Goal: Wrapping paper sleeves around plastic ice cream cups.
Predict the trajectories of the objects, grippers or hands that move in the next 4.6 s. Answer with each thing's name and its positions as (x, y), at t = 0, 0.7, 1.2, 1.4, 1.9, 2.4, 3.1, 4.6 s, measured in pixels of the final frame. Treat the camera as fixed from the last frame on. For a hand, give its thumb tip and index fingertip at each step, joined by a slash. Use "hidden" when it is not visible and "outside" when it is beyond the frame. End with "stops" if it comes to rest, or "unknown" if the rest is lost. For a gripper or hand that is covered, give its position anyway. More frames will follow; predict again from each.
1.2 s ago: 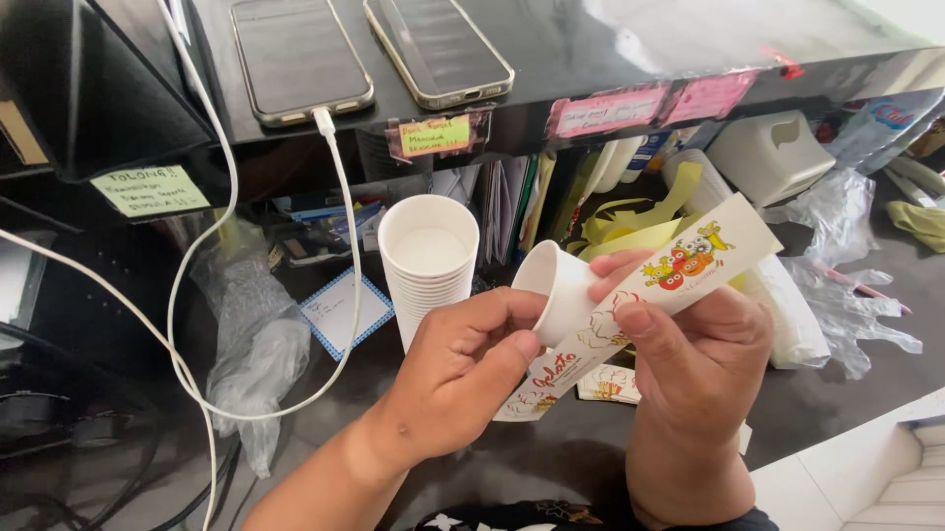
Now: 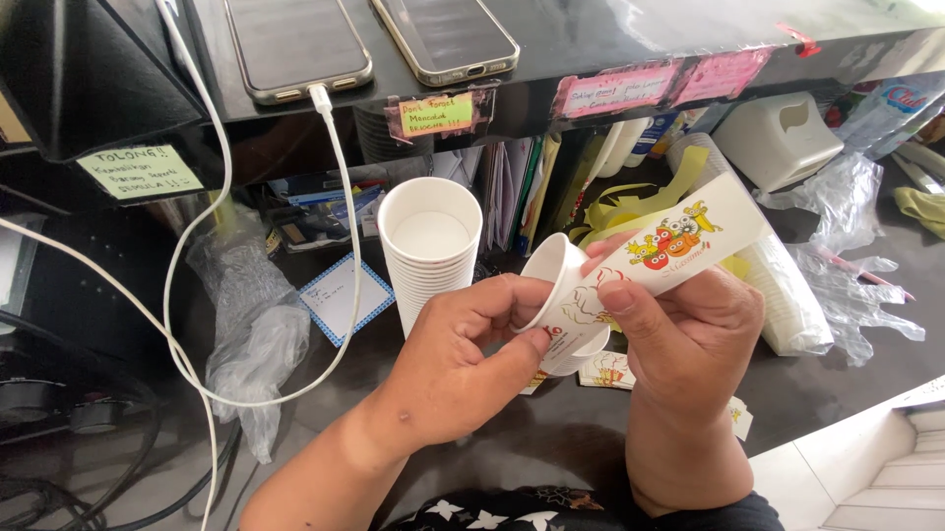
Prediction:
white ice cream cup: (565, 292) (566, 294) (569, 293) (571, 295) (578, 301) (580, 306) (579, 278) (588, 289)
printed gelato paper sleeve: (632, 280) (632, 282) (634, 283) (637, 284) (633, 289) (625, 290) (581, 286) (606, 301)
left hand: (536, 347)/(571, 313) (539, 350)/(570, 317) (547, 345)/(570, 321) (550, 348)/(571, 328) (542, 359)/(568, 343) (543, 371)/(571, 352) (553, 359)/(562, 323) (549, 352)/(568, 337)
right hand: (606, 300)/(618, 280) (606, 301)/(618, 279) (609, 299)/(620, 280) (617, 294)/(625, 285) (652, 284)/(639, 308) (643, 281)/(611, 288) (566, 327)/(606, 252) (724, 382)/(708, 161)

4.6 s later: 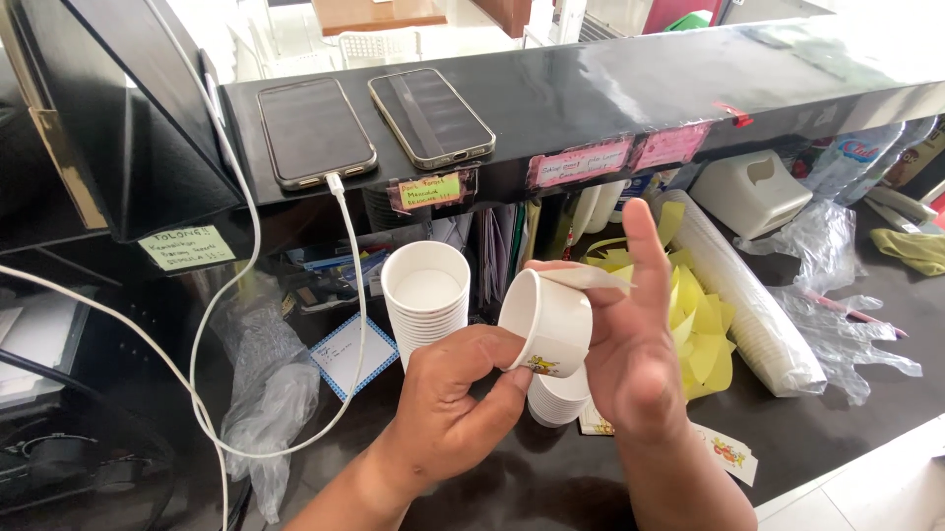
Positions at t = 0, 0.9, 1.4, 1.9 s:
white ice cream cup: (545, 323) (538, 332) (526, 304) (445, 256)
printed gelato paper sleeve: (561, 332) (545, 333) (530, 303) (476, 291)
left hand: (519, 381)/(535, 367) (518, 383)/(532, 362) (496, 342)/(523, 327) (450, 301)/(456, 285)
right hand: (646, 388)/(635, 212) (514, 370)/(573, 282) (508, 362)/(509, 349) (660, 425)/(664, 392)

